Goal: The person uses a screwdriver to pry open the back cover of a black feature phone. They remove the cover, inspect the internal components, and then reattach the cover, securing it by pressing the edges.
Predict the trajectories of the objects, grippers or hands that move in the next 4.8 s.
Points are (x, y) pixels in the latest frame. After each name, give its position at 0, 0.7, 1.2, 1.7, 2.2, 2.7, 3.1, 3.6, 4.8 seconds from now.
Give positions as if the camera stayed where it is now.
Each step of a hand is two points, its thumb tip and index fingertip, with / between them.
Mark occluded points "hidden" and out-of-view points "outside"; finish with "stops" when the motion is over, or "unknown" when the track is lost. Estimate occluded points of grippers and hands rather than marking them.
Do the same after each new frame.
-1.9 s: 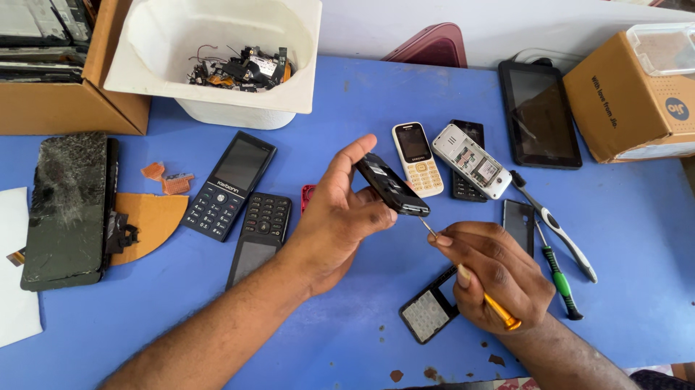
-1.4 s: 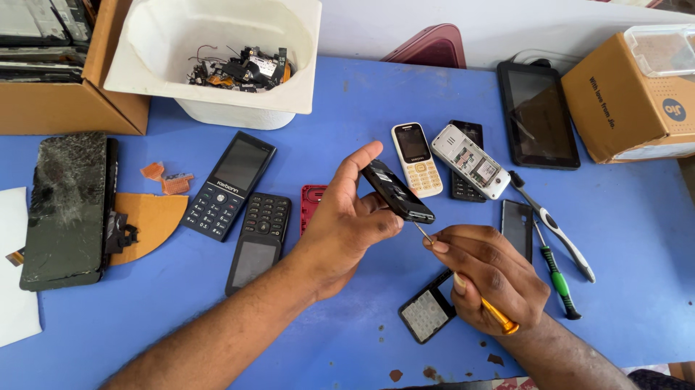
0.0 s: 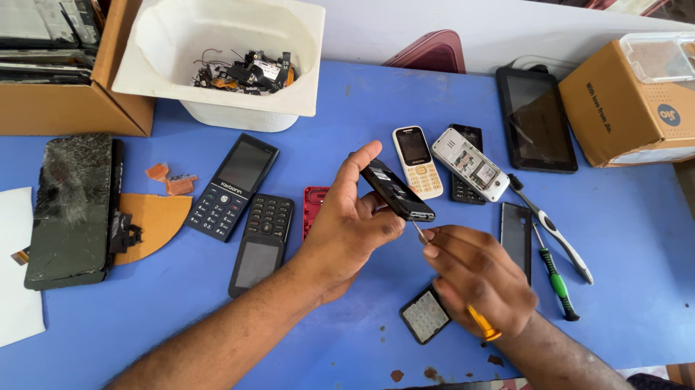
black feature phone with open back: (397, 191) (394, 190) (394, 191) (391, 189) (392, 193) (404, 193) (413, 196) (427, 203) (464, 188)
orange-handled screwdriver: (463, 296) (483, 282) (495, 243) (466, 290) (492, 239) (533, 236) (526, 224) (482, 218) (507, 210)
left hand: (398, 225)/(378, 149) (402, 229)/(375, 150) (398, 238)/(378, 144) (399, 227)/(368, 146) (397, 237)/(373, 148) (403, 224)/(380, 154) (403, 228)/(393, 154) (416, 256)/(410, 142) (437, 258)/(446, 200)
right hand: (436, 270)/(435, 251) (465, 255)/(451, 241) (480, 225)/(448, 230) (447, 258)/(444, 247) (482, 224)/(447, 229) (542, 218)/(496, 222) (515, 220)/(496, 195) (438, 235)/(437, 197) (463, 227)/(468, 168)

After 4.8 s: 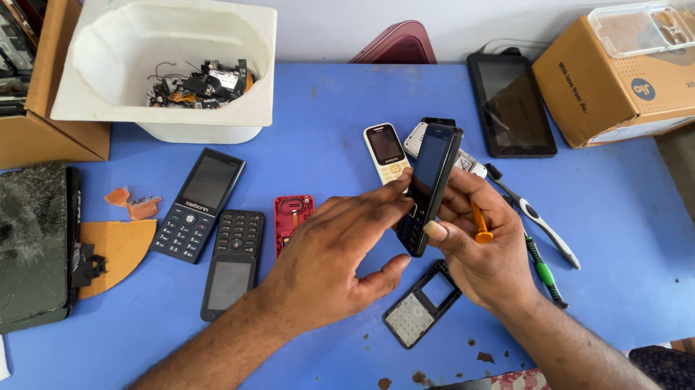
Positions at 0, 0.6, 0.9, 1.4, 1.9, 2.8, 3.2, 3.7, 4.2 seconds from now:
black feature phone with open back: (429, 190) (429, 193) (427, 201) (427, 201) (429, 204) (420, 218) (402, 222) (401, 224) (386, 220)
orange-handled screwdriver: (476, 209) (471, 205) (469, 207) (465, 211) (461, 209) (446, 235) (448, 215) (492, 228) (491, 212)
left hand: (406, 266)/(409, 206) (400, 262)/(403, 213) (391, 256)/(398, 220) (395, 270)/(399, 220) (393, 267)/(400, 216) (403, 249)/(382, 187) (401, 251)/(387, 156) (385, 250)/(397, 175) (362, 206)/(378, 151)
right hand: (431, 231)/(435, 168) (424, 234)/(432, 167) (423, 243)/(431, 172) (425, 245)/(430, 172) (421, 246)/(428, 178) (437, 259)/(408, 195) (408, 276)/(413, 199) (396, 276)/(432, 202) (436, 246)/(439, 194)

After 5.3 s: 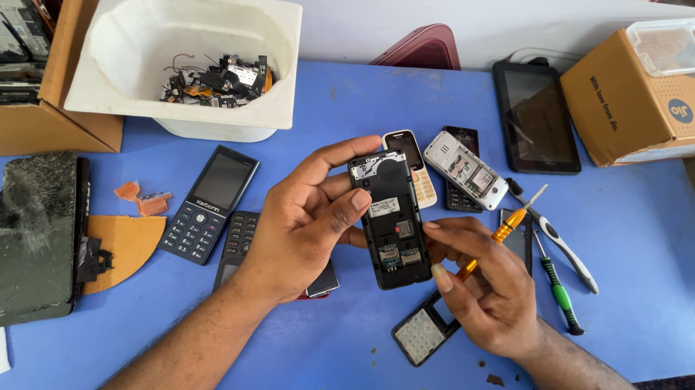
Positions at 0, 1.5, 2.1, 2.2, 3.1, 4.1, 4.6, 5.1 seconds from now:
black feature phone with open back: (391, 219) (401, 229) (400, 219) (400, 220) (401, 221) (407, 228) (385, 216) (384, 212)
orange-handled screwdriver: (500, 235) (499, 239) (499, 238) (499, 238) (501, 243) (506, 245) (504, 254) (494, 254)
left hand: (367, 193)/(376, 141) (378, 217)/(382, 153) (380, 219)/(384, 155) (381, 222)/(387, 155) (385, 234)/(394, 160) (400, 233)/(416, 191) (389, 232)/(388, 155) (370, 209)/(378, 134)
right hand: (437, 271)/(434, 229) (437, 297)/(446, 238) (431, 273)/(440, 229) (430, 272)/(441, 229) (422, 267)/(442, 229) (409, 263)/(444, 247) (411, 271)/(430, 240) (404, 282)/(423, 231)

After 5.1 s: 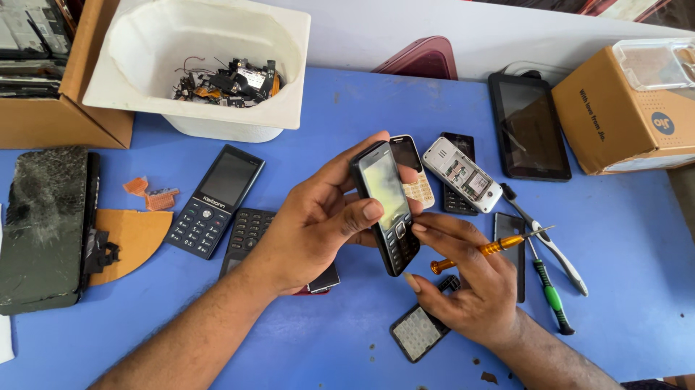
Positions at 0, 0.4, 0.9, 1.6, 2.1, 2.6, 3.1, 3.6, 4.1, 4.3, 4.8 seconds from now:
black feature phone with open back: (387, 208) (384, 211) (388, 211) (389, 209) (409, 235) (388, 213) (389, 222) (386, 220) (383, 213) (382, 211) (377, 207)
orange-handled screwdriver: (490, 249) (479, 246) (472, 246) (474, 243) (501, 240) (498, 253) (502, 269) (497, 269) (496, 267) (494, 265) (490, 260)
left hand: (376, 203)/(383, 134) (384, 204)/(378, 145) (397, 234)/(381, 144) (397, 231)/(383, 143) (418, 264)/(408, 168) (379, 196)/(390, 165) (371, 186)/(388, 171) (371, 184)/(383, 173) (373, 187)/(374, 165) (374, 185)/(372, 163) (372, 187)/(362, 156)
right hand: (404, 276)/(423, 227) (401, 283)/(415, 233) (405, 277)/(410, 234) (402, 278)/(411, 233) (432, 252)/(434, 227) (412, 270)/(425, 234) (419, 270)/(421, 262) (416, 268)/(420, 262) (415, 266)/(422, 260) (414, 263)/(422, 256) (415, 263)/(418, 251)

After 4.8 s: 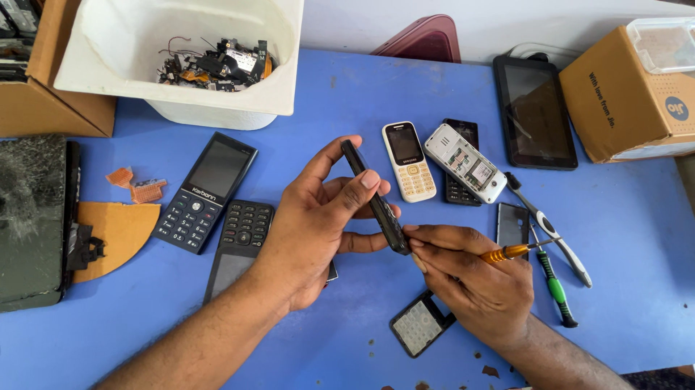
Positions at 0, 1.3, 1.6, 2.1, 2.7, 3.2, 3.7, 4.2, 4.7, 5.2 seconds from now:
black feature phone with open back: (376, 199) (378, 188) (379, 188) (380, 189) (384, 191) (394, 194) (396, 196) (399, 203) (407, 213) (406, 210)
orange-handled screwdriver: (495, 256) (493, 258) (492, 259) (494, 260) (498, 263) (502, 280) (500, 290) (503, 274) (518, 274) (517, 273)
left hand: (371, 178)/(360, 144) (404, 222)/(351, 127) (407, 220)/(351, 127) (409, 221)/(351, 129) (413, 232)/(356, 123) (424, 242)/(366, 117) (427, 245)/(372, 119) (410, 279)/(388, 129) (416, 285)/(399, 127) (418, 282)/(396, 125)
right hand: (416, 258)/(419, 246) (414, 246)/(419, 238) (416, 246)/(421, 239) (417, 244)/(424, 237) (417, 249)/(425, 237) (417, 252)/(424, 232) (417, 255)/(427, 234) (422, 252)/(426, 233) (416, 279)/(429, 239) (413, 283)/(425, 241)

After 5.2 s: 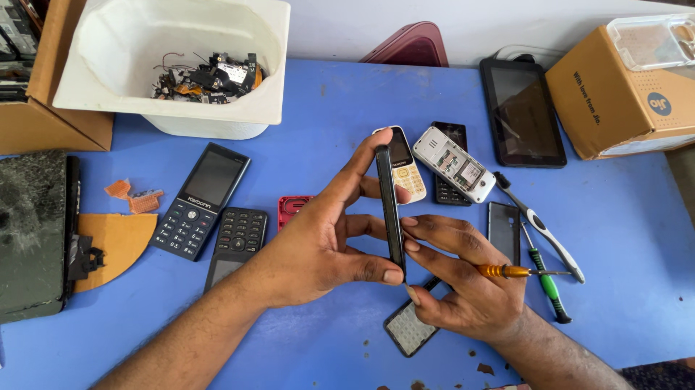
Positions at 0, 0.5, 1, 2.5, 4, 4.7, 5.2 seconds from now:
orange-handled screwdriver: (500, 271) (492, 282) (486, 289) (478, 300) (461, 320) stops
left hand: (402, 283)/(379, 132) (404, 276)/(381, 130) (401, 274)/(376, 131) (396, 280)/(372, 136) (384, 289)/(375, 147) stops
right hand: (401, 285)/(411, 244) (399, 273)/(411, 238) (400, 272)/(407, 239) (393, 277)/(405, 246) (391, 277)/(400, 252) (385, 281)/(398, 256) (386, 283)/(397, 256)

